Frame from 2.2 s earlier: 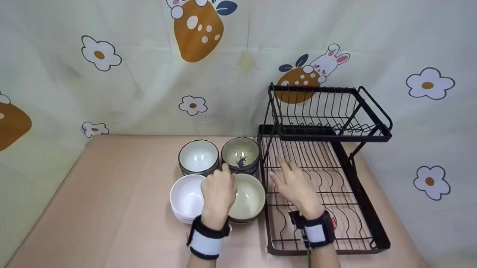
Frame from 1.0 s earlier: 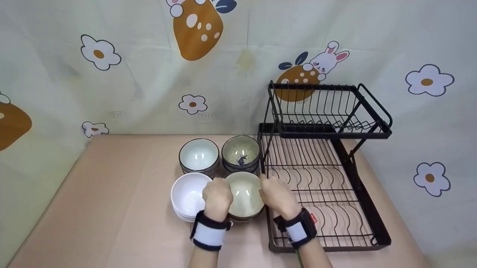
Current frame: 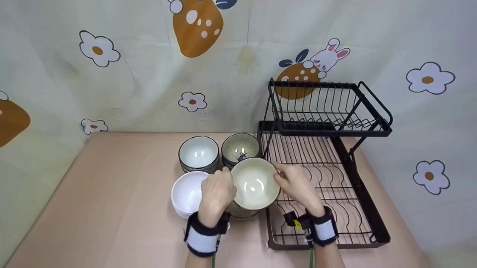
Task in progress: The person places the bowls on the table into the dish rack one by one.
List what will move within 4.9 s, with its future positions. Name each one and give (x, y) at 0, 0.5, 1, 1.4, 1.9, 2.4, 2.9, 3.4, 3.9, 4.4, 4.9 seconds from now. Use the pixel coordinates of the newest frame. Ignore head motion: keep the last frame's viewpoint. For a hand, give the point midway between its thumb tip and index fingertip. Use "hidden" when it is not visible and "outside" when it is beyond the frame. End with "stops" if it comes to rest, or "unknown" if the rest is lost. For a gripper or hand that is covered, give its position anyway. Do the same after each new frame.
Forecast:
cream bowl with leaf pattern: (254, 184) (270, 179) (278, 178) (288, 176) (301, 168) (300, 165) (294, 147) (279, 145) (278, 142) stops
left hand: (224, 182) (242, 177) (250, 175) (263, 177) (265, 202) stops
right hand: (270, 171) (287, 166) (292, 169) (300, 164) (315, 158) (306, 153) (290, 147) (275, 149) (270, 146) (269, 146) (267, 143)

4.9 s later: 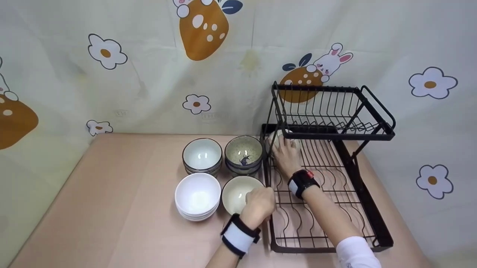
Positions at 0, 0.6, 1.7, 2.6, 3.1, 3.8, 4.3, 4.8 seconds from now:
cream bowl with leaf pattern: (241, 195) (241, 195) (241, 195) (241, 195) (245, 195) (244, 195) (247, 195) (262, 190)
left hand: (267, 205) (266, 206) (266, 205) (265, 206) (249, 220) (244, 220) (246, 220) (259, 217)
right hand: (270, 145) (268, 146) (280, 153) (285, 179) (284, 181) (285, 182) (283, 177) (277, 174)

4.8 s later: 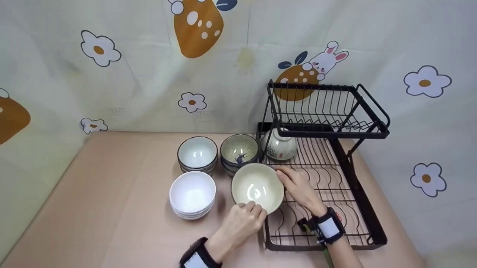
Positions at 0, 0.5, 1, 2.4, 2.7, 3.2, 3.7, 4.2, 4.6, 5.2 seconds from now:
cream bowl with leaf pattern: (257, 188) (271, 180) (283, 172) (313, 150) (318, 148) stops
left hand: (254, 215) (269, 206) (287, 205) (263, 216) stops
right hand: (272, 172) (279, 170) (295, 165) (322, 140) (318, 137) (304, 143) (301, 148) stops

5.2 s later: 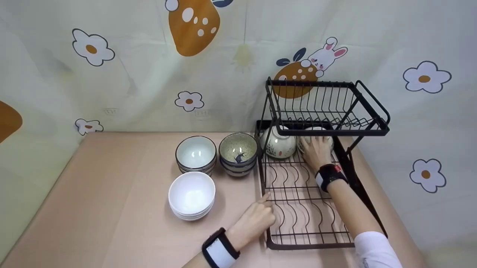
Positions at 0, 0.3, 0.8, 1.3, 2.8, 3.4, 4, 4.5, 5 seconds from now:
left hand: (263, 216) (262, 215) (263, 216) (263, 214) (264, 216) (255, 170) (241, 167) stops
right hand: (299, 144) (299, 144) (298, 146) (301, 143) (296, 179) stops

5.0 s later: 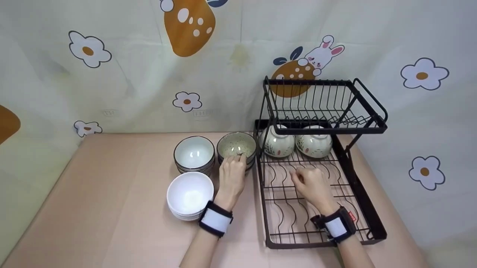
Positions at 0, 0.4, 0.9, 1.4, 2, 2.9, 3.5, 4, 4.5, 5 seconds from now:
speckled green bowl with blue motif: (236, 148) (242, 148) (259, 157) (286, 168) (288, 171) (296, 170) (289, 163) (284, 166) (280, 168) (278, 167)
left hand: (239, 165) (242, 167) (256, 179) (281, 190) (284, 193) (262, 191) (263, 193) stops
right hand: (292, 179) (292, 179) (292, 167) (297, 160) (299, 166) (306, 158) (291, 147) (278, 149) stops

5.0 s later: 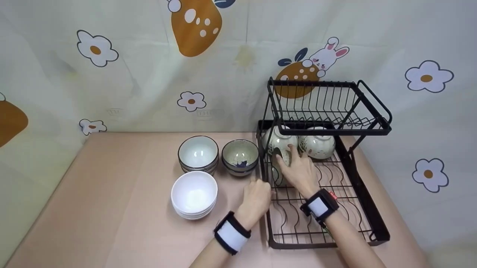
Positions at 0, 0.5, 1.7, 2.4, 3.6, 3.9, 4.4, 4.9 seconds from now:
speckled green bowl with blue motif: (240, 155) (240, 155) (240, 155) (240, 153) (250, 151) (263, 158) (290, 169) (295, 169)
left hand: (267, 195) (267, 195) (264, 186) (243, 171) (248, 170) (261, 179) (286, 193) (294, 192)
right hand: (280, 151) (280, 153) (304, 171) (302, 171) (300, 171) (299, 167) (306, 161) (311, 159)

